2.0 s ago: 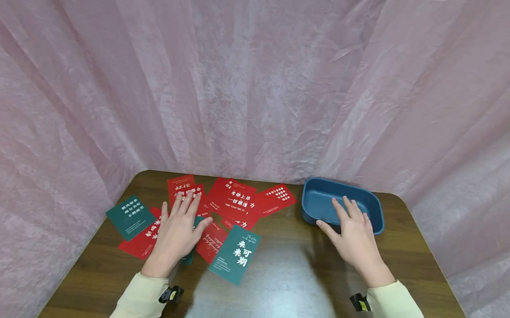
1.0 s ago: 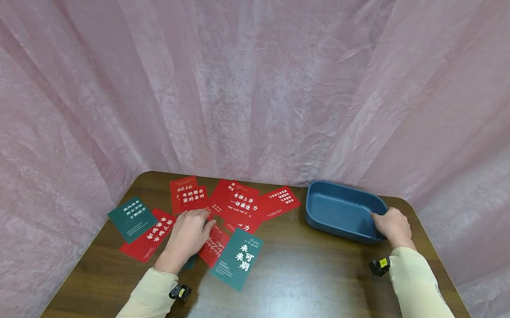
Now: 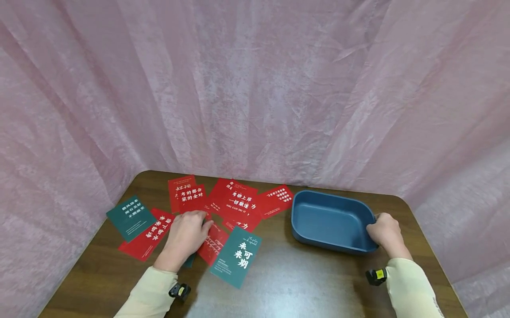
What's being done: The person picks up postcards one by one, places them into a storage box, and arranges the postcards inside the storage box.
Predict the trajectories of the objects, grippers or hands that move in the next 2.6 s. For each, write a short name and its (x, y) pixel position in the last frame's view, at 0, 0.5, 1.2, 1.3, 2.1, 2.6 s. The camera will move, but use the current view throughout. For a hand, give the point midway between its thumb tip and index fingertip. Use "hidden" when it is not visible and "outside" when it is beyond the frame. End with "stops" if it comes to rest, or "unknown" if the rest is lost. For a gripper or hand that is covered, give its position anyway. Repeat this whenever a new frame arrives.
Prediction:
blue plastic storage box: (334, 222) (322, 228) (314, 228) stops
green postcard reading 未来可期: (237, 256) (237, 256) (237, 256) (237, 256) (237, 251) (237, 223)
left hand: (209, 221) (215, 227) (251, 242) (251, 244) (247, 235) (243, 209)
right hand: (370, 224) (358, 224) (350, 227) (353, 228) stops

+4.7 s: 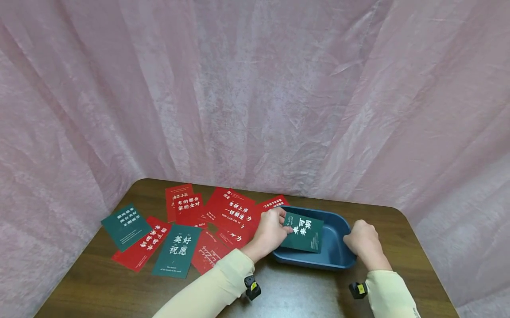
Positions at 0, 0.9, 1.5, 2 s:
green postcard reading 未来可期: (301, 232) (306, 246) stops
left hand: (289, 222) (287, 238) stops

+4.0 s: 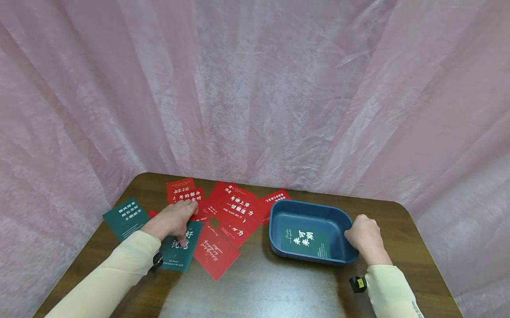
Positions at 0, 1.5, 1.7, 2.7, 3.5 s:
green postcard reading 美好祝愿: (179, 246) (179, 244) (180, 242) (183, 230) (214, 195)
left hand: (193, 227) (192, 229) (191, 229) (190, 212) (202, 189)

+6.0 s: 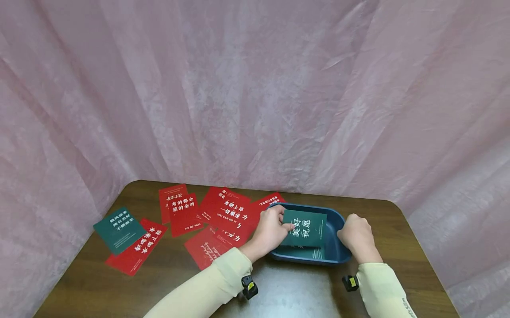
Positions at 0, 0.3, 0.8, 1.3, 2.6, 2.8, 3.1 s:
green postcard reading 美好祝愿: (303, 228) (303, 234) (304, 242) (302, 246) stops
left hand: (289, 217) (291, 221) (289, 230) (285, 233) (284, 236) (285, 235) (277, 219)

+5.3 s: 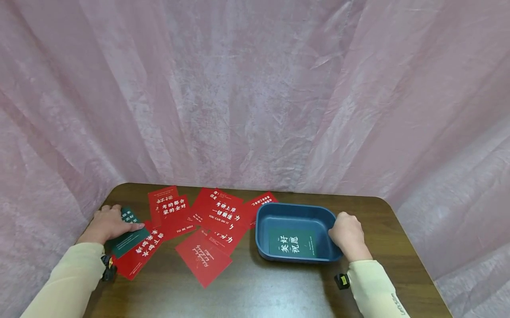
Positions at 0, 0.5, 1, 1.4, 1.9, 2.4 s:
green postcard with three text lines: (126, 232) (131, 240) (130, 238) (131, 238) (135, 239) (144, 229)
left hand: (128, 216) (129, 223) (128, 220) (127, 220) (127, 218) (137, 205)

